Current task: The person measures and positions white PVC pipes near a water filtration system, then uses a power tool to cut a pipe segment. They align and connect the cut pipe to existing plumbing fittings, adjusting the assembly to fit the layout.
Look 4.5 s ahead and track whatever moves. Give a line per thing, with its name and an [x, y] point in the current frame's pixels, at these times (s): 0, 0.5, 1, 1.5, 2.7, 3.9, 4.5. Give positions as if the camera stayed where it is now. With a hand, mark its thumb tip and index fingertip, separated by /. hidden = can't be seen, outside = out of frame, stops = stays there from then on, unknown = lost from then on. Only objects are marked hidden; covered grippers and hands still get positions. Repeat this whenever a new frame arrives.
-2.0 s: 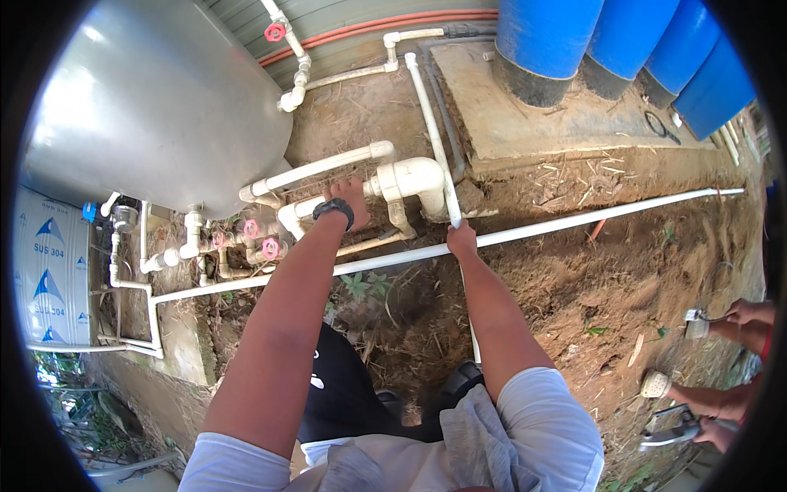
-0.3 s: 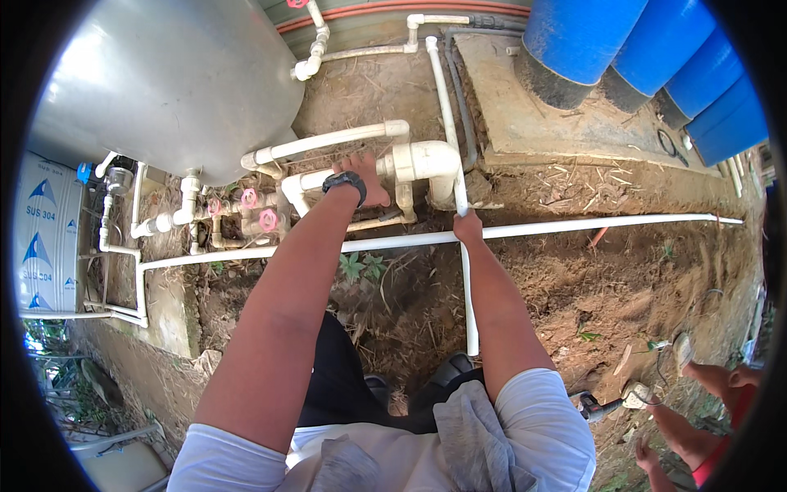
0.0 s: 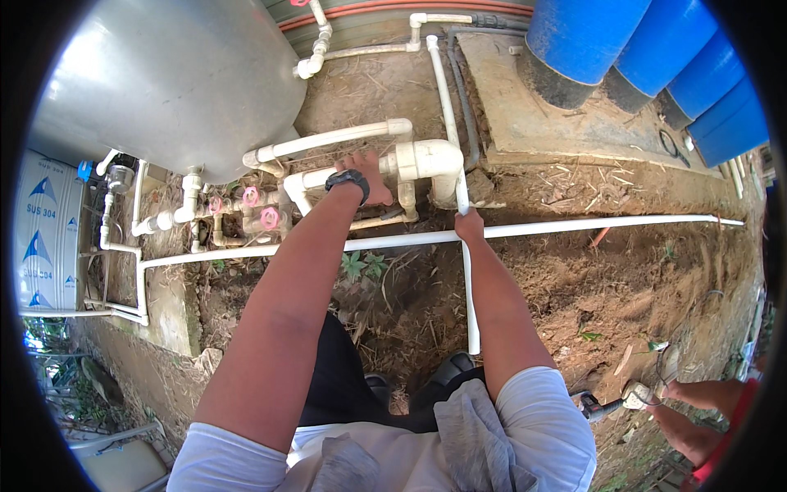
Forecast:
white PVC pipe with elbow fitting: [462, 192] [464, 194] [467, 193] [463, 176] [482, 217] [312, 171] [396, 304]
left hand: [387, 202]/[369, 155] [386, 202]/[368, 157] [385, 201]/[371, 155] [373, 192]/[371, 153] [273, 234]/[257, 211] [260, 365]/[254, 359] [220, 310]/[210, 298]
right hand: [456, 213]/[466, 211] [459, 214]/[467, 215] [469, 216]/[480, 214] [462, 193]/[473, 186] [616, 305]/[638, 289] [444, 194]/[460, 101] [606, 288]/[631, 236]

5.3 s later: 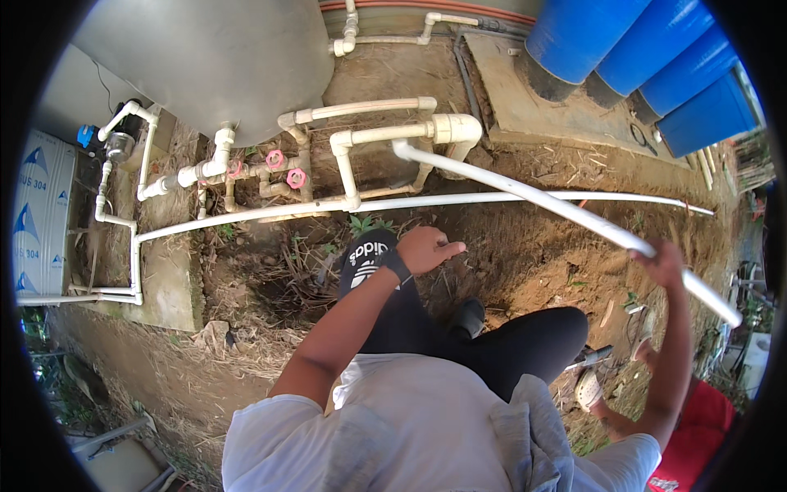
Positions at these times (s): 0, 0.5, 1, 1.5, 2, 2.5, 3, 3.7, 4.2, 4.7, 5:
white PVC pipe with elbow fitting: [572, 213] [432, 167] [416, 164] [391, 159] [395, 172] [390, 176] [386, 176] stops
left hand: [457, 255]/[448, 245] [448, 223]/[443, 227] [433, 231]/[432, 240] [403, 217]/[400, 227] [402, 223]/[399, 235] [401, 218]/[398, 232] [386, 200]/[393, 210] [386, 201]/[390, 208] [386, 201]/[391, 209] [391, 198]/[395, 214] [381, 203]/[387, 224]
right hand: [633, 254]/[646, 248] [461, 201]/[477, 212] [408, 172]/[416, 180] [383, 166]/[389, 176] [423, 227]/[429, 214] [409, 271]/[410, 247] [415, 278]/[413, 256] [418, 273]/[416, 251] [421, 271]/[416, 246] stops

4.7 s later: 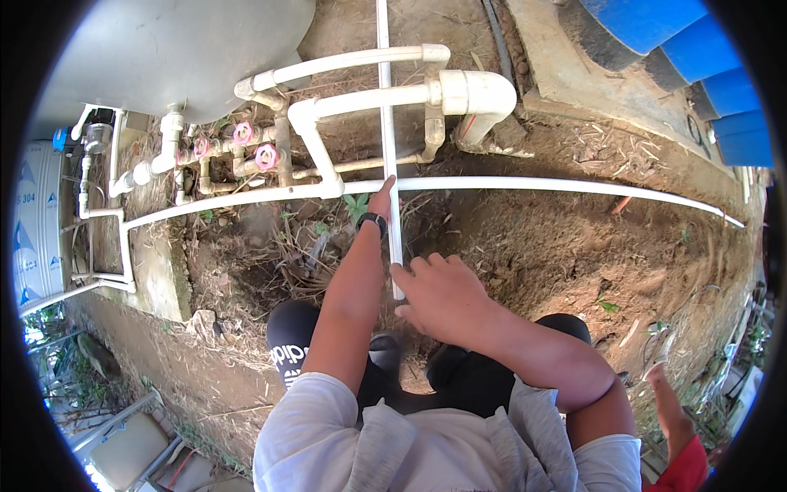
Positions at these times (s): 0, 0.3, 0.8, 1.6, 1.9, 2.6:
white PVC pipe with elbow fitting: [389, 143] [384, 142] [389, 124] [368, 130] stops
green tape measure: hidden hidden [537, 455] [537, 455] [537, 436] outside
left hand: [392, 175]/[398, 193] [379, 180]/[388, 204] [418, 190]/[436, 191] [314, 234]/[317, 215] [232, 284]/[229, 275] [290, 259]/[289, 247]
right hand: [406, 310]/[403, 271] [404, 311]/[400, 272] [407, 197]/[415, 166] [665, 337]/[661, 347] [569, 413]/[579, 391] [541, 423]/[564, 393]

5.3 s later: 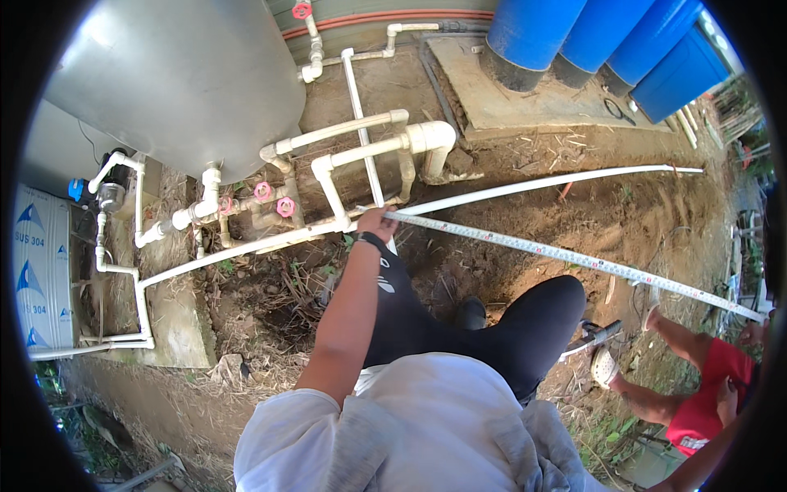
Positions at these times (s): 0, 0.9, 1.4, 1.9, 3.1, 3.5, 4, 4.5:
green tape measure: hidden [547, 311] [444, 313] [415, 313] [424, 310] [421, 310] stops
left hand: [384, 206]/[385, 205] [435, 184]/[436, 185] [415, 205]/[412, 207] [384, 214]/[382, 218] [397, 211]/[398, 213] [390, 236]/[386, 234] [381, 248]/[376, 249] [388, 210]/[387, 212]
right hand: [744, 328]/[751, 317] [533, 302]/[537, 313] [435, 298]/[437, 308] [407, 299]/[414, 309] [418, 295]/[423, 304] [412, 297]/[419, 303] stops

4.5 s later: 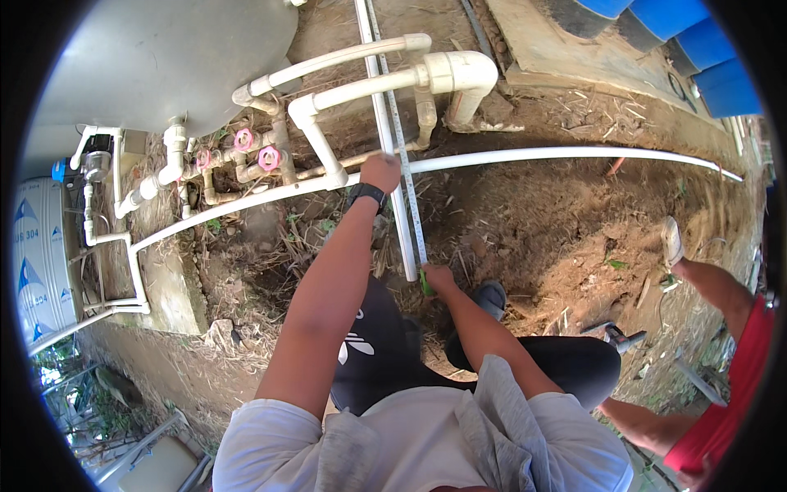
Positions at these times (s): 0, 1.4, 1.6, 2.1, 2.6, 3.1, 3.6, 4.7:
left hand: [396, 163]/[395, 165] [283, 94]/[272, 76] [282, 93]/[271, 76] [280, 92]/[269, 75] [282, 93]/[266, 77] [271, 91]/[263, 78] [280, 91]/[265, 76] [280, 89]/[265, 74]
right hand: [423, 264]/[424, 274] [423, 283]/[424, 292] [421, 283]/[422, 291] [420, 278]/[423, 287] stops

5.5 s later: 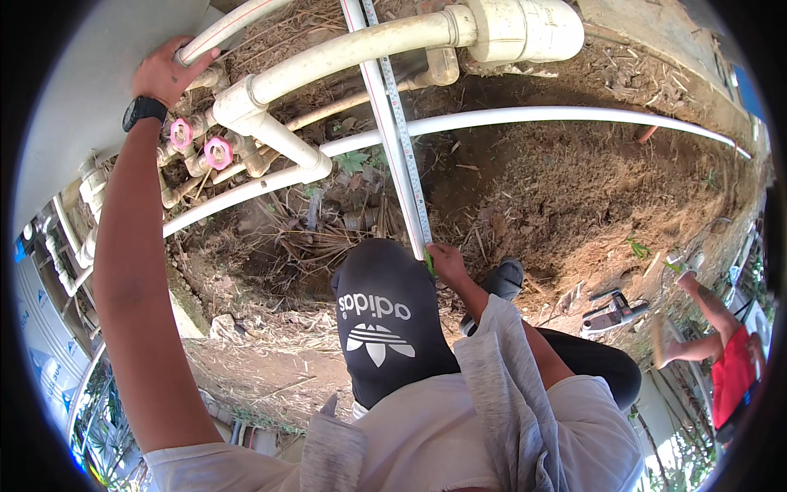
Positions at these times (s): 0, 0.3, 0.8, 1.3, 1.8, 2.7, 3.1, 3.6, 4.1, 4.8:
white PVC pipe with elbow fitting: [379, 105] [379, 105] [379, 105] [379, 105] [379, 105] [379, 11] [346, 23] [354, 123] [337, 292] [311, 456]
green tape measure: [429, 258] [427, 259] [444, 266] [518, 288] [578, 323] [593, 385] [597, 379] [610, 401] [618, 469] outside
left hand: [212, 54]/[188, 38] [209, 58]/[185, 45] [206, 64]/[180, 52] [228, 47]/[197, 32] [268, 172]/[269, 155] [417, 126]/[402, 131] [380, 119]/[367, 124] [377, 252]/[363, 256] [355, 427]/[342, 423] outside
right hand: [429, 245]/[428, 251] [428, 245]/[429, 249] [440, 261]/[441, 269] [510, 274]/[512, 277] [569, 314]/[571, 315] [586, 373]/[588, 363] [595, 368]/[593, 372] [607, 391]/[606, 400] [616, 462]/[614, 465] outside

